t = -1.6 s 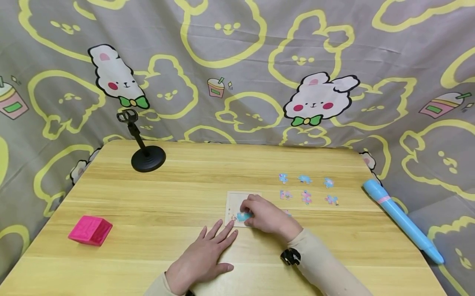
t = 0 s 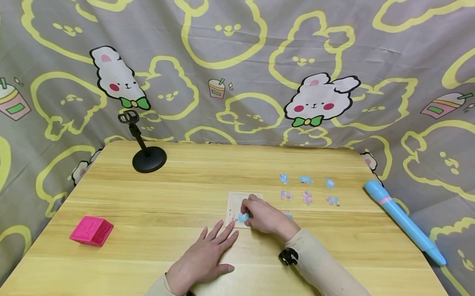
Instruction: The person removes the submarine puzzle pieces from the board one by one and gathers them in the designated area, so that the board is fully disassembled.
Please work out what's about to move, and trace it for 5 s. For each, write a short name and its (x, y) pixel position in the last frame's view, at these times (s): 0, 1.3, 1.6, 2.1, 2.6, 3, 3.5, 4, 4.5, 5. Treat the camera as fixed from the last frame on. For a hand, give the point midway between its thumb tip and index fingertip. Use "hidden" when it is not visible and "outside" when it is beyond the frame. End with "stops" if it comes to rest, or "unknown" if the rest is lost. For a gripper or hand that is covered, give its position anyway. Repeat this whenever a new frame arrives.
teal puzzle piece: (243, 218) (277, 211) (295, 211) (311, 217) stops
right hand: (244, 220) (277, 210) (296, 208) (310, 213) (311, 212) (310, 211) (310, 210) (293, 205) (257, 217) (254, 223)

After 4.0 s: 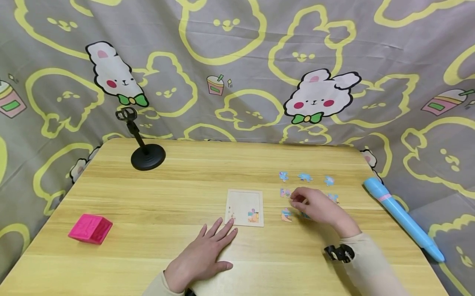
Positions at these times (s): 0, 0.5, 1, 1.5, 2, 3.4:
orange and blue puzzle piece: (253, 216) (253, 216) (253, 216) (253, 216) (253, 216) (326, 216)
right hand: (292, 203) (256, 215) (253, 221) (253, 219) (254, 213) (325, 209)

